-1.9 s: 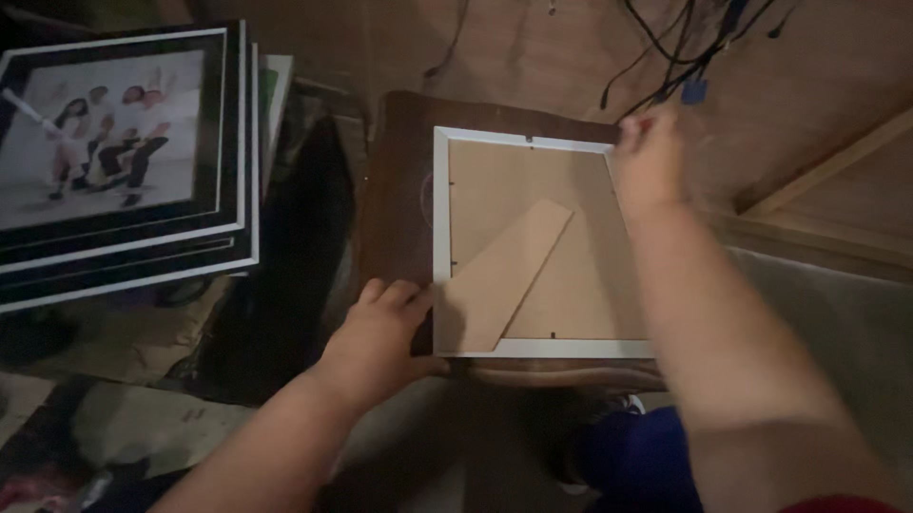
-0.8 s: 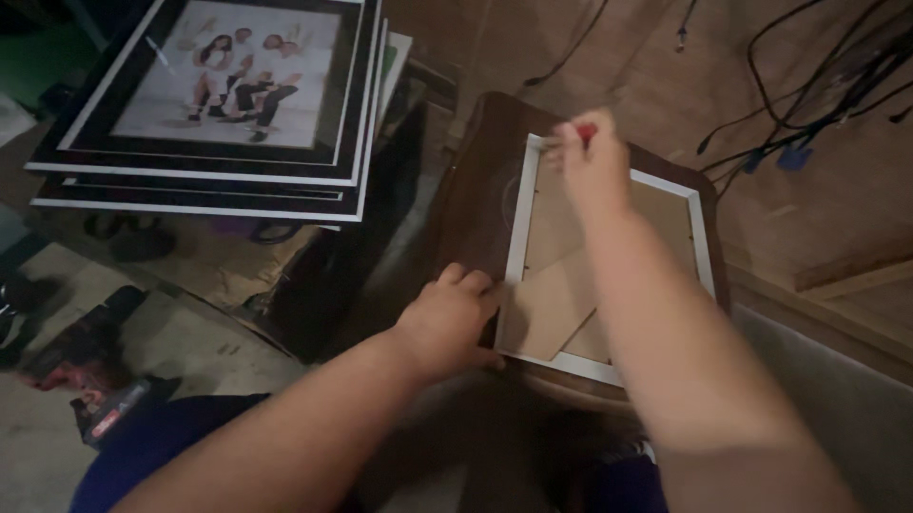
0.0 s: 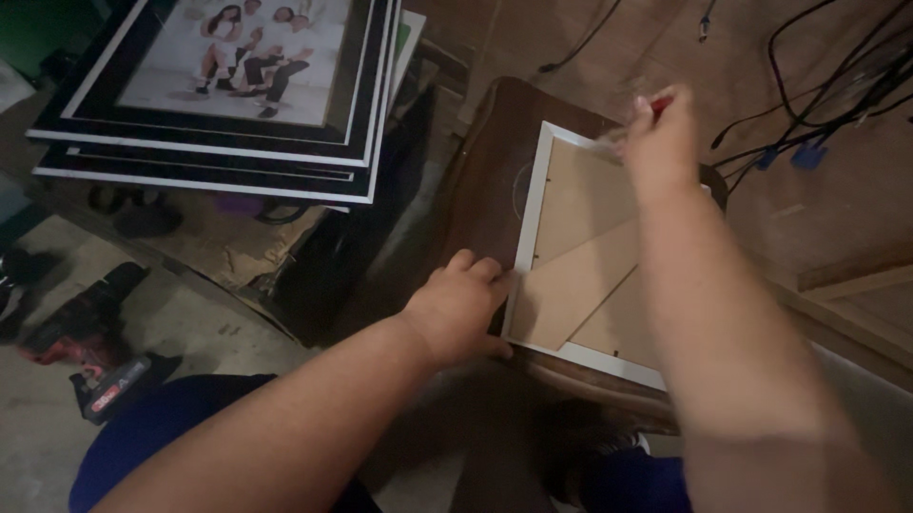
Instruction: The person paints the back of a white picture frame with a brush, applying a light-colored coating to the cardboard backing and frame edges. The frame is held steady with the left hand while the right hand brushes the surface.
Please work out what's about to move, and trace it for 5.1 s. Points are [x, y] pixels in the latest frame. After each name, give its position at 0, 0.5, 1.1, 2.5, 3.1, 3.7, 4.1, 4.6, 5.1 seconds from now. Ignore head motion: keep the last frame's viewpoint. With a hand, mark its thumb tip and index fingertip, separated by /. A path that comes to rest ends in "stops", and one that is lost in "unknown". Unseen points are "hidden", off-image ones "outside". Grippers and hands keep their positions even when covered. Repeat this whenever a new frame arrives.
wooden paintbrush with red-tipped handle: [632, 125] [600, 120] [725, 185] [731, 190] [742, 310] [760, 354] [784, 377] [764, 367] [709, 374]
left hand: [502, 354]/[507, 271] [501, 351]/[507, 277] [490, 347]/[494, 273] [489, 353]/[499, 268] [486, 346]/[502, 265] stops
right hand: [638, 100]/[649, 100] [636, 102]/[644, 100] [737, 170]/[750, 171] [765, 169]/[765, 169] [778, 282]/[777, 284] [810, 314]/[804, 316] [837, 331]/[833, 331] [796, 337]/[798, 333] [713, 365]/[713, 354]

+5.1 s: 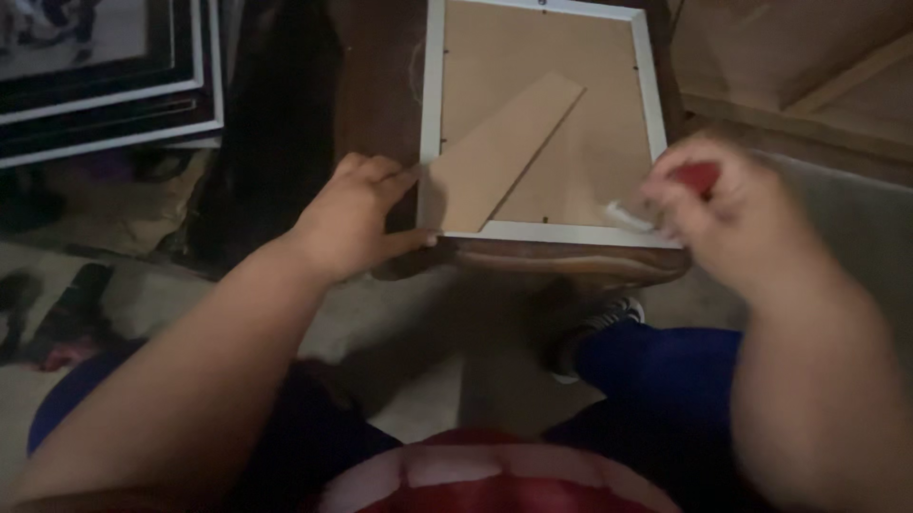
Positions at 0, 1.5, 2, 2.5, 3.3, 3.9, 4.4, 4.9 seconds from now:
wooden paintbrush with red-tipped handle: [653, 204] [522, 226] [491, 265] [526, 240] [473, 248] [502, 215] [479, 223] [485, 201]
left hand: [425, 243]/[409, 168] [424, 239]/[403, 165] [420, 242]/[405, 168] [418, 243]/[407, 164] [420, 237]/[408, 172] [411, 240]/[406, 175] [406, 237]/[407, 184] [399, 230]/[399, 180]
right hand: [655, 192]/[654, 181] [577, 224]/[565, 225] [539, 299]/[535, 296] [577, 262]/[563, 243] [508, 307]/[495, 286] [520, 275]/[517, 254] [488, 291]/[484, 265] [506, 262]/[490, 244]

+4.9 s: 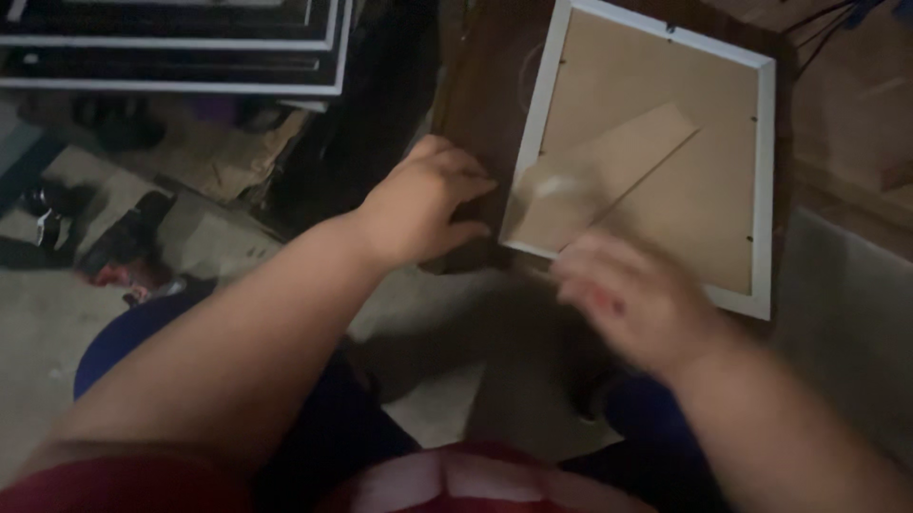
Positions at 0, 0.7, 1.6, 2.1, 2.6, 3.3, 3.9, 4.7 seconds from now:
wooden paintbrush with red-tipped handle: [573, 228] [558, 234] [662, 79] [643, 8] [578, 30] [568, 90] [586, 130] [604, 95]
left hand: [473, 233]/[487, 183] [474, 242]/[484, 180] [486, 251]/[499, 200] [497, 254]/[495, 210] [502, 253]/[500, 192] [506, 259]/[502, 204] [511, 259]/[509, 194] [508, 248]/[506, 190]
right hand: [577, 295]/[567, 272] [623, 290]/[604, 281] [668, 94]/[668, 72] outside [619, 4]/[618, 4] [559, 99]/[561, 91] [644, 64]/[630, 77] [691, 74]/[661, 78]

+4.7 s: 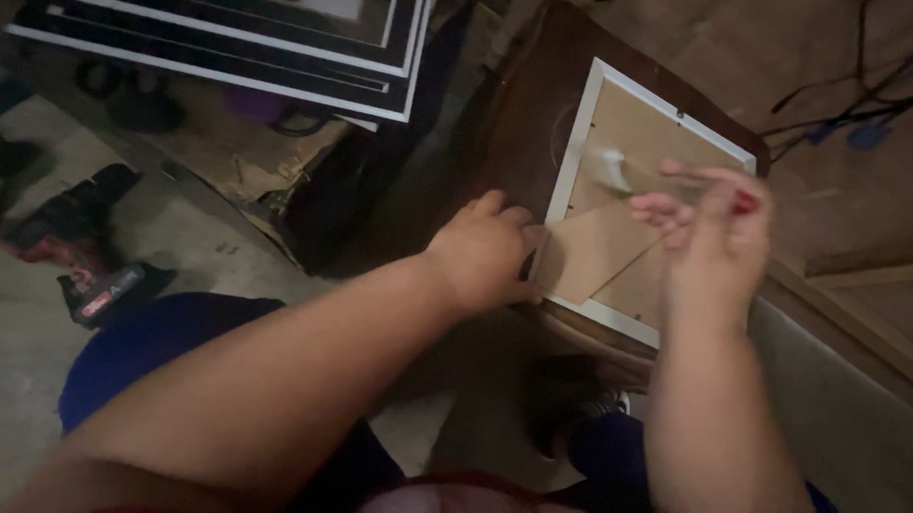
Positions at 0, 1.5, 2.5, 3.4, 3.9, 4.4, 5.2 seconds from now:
wooden paintbrush with red-tipped handle: [653, 181] [597, 290] [793, 318] [676, 321] [754, 336] [676, 261] [721, 286]
picture frame's cardboard easel stand: [602, 249] [602, 249] [602, 249] [612, 236] [666, 232] [711, 232] [723, 243]
left hand: [529, 299]/[533, 241] [512, 299]/[532, 217] [515, 209]/[536, 198] [503, 220]/[539, 215] [590, 182]/[593, 162] [609, 164]/[625, 152] [602, 157]/[627, 154]
right hand: [740, 185]/[707, 178] [572, 339]/[579, 311] [794, 332]/[801, 314] [650, 372]/[653, 358] [727, 343]/[738, 334] [624, 285]/[639, 260] [689, 296]/[685, 294]

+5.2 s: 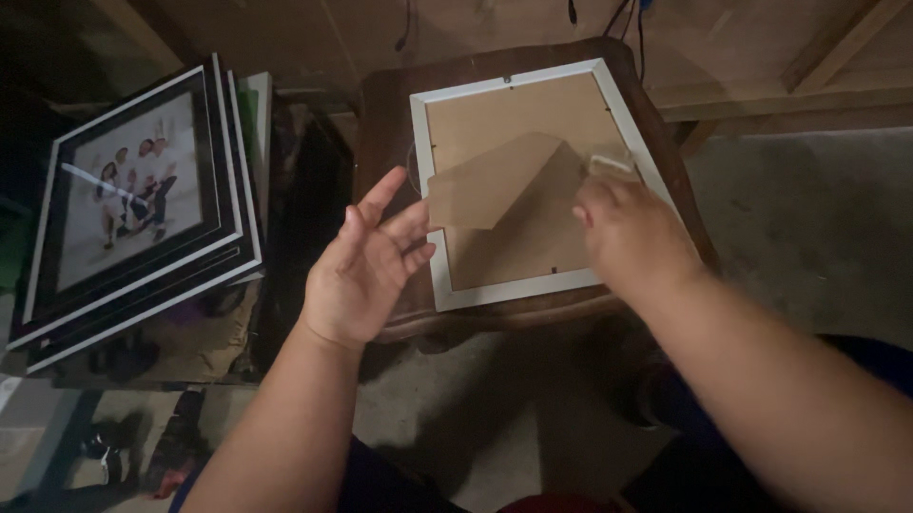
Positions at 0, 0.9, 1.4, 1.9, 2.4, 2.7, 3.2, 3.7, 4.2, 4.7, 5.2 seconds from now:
wooden paintbrush with red-tipped handle: [605, 182] [526, 260] [510, 298] [480, 349] [487, 329] [497, 320] [522, 285] [559, 243] [568, 241] [547, 244] [513, 312]
picture frame's cardboard easel stand: [492, 181] [482, 191] [483, 193] [477, 199] [468, 202] [463, 203] [445, 214] [436, 220] [440, 219] [445, 215] [448, 213]
left hand: [349, 204]/[401, 173] [343, 209]/[396, 171] [333, 211]/[395, 171] [329, 210]/[394, 171] [324, 214]/[392, 172] [324, 215]/[391, 172] [315, 219]/[383, 178] stops
right hand: [586, 210]/[588, 209] [521, 317]/[512, 286] [509, 366]/[498, 340] [521, 413]/[501, 385] [518, 371]/[516, 352] [538, 359]/[533, 344] [564, 306]/[559, 308] [599, 224]/[587, 249] [602, 212]/[604, 248] [566, 245]/[558, 255] [538, 313]/[535, 324]

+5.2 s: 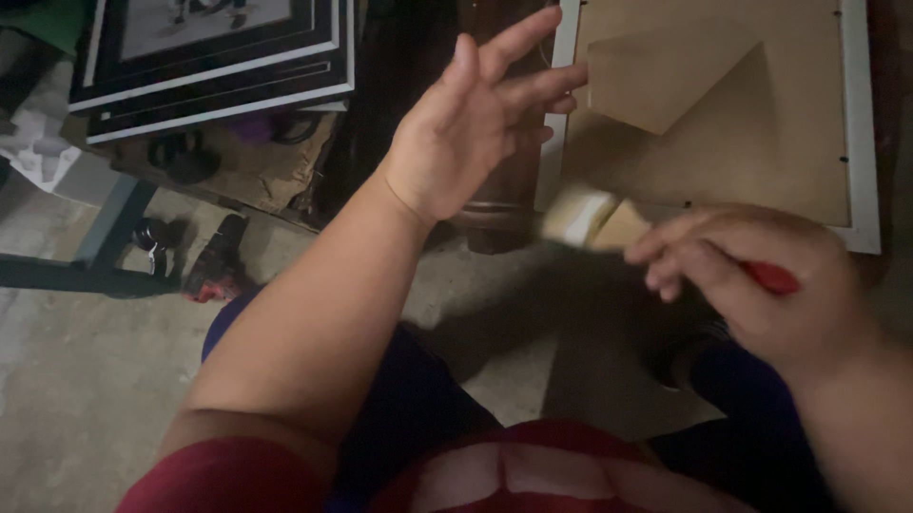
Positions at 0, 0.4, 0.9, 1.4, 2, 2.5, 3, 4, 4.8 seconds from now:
wooden paintbrush with red-tipped handle: [645, 239] [652, 247] [682, 181] [732, 145] [774, 154] [764, 115] [703, 177] [712, 140] [639, 152]
picture frame's cardboard easel stand: [668, 76] [668, 78] [665, 81] [679, 70] [691, 58] [705, 48] [685, 47] [699, 50] [682, 43]
left hand: [455, 44]/[543, 19] [460, 43]/[546, 23] [458, 44]/[546, 25] [460, 28]/[553, 22] [458, 26]/[552, 12] [464, 19]/[561, 9] [448, 18]/[544, 5] [465, 19]/[554, 11] [575, 128]/[580, 74]
right hand: [683, 251]/[665, 261] [706, 224]/[680, 263] [695, 227]/[680, 238] [769, 180]/[748, 162] [820, 194]/[805, 161] [772, 154]/[775, 161] [759, 241]/[748, 221] [727, 171]/[722, 163] [714, 211]/[664, 178]

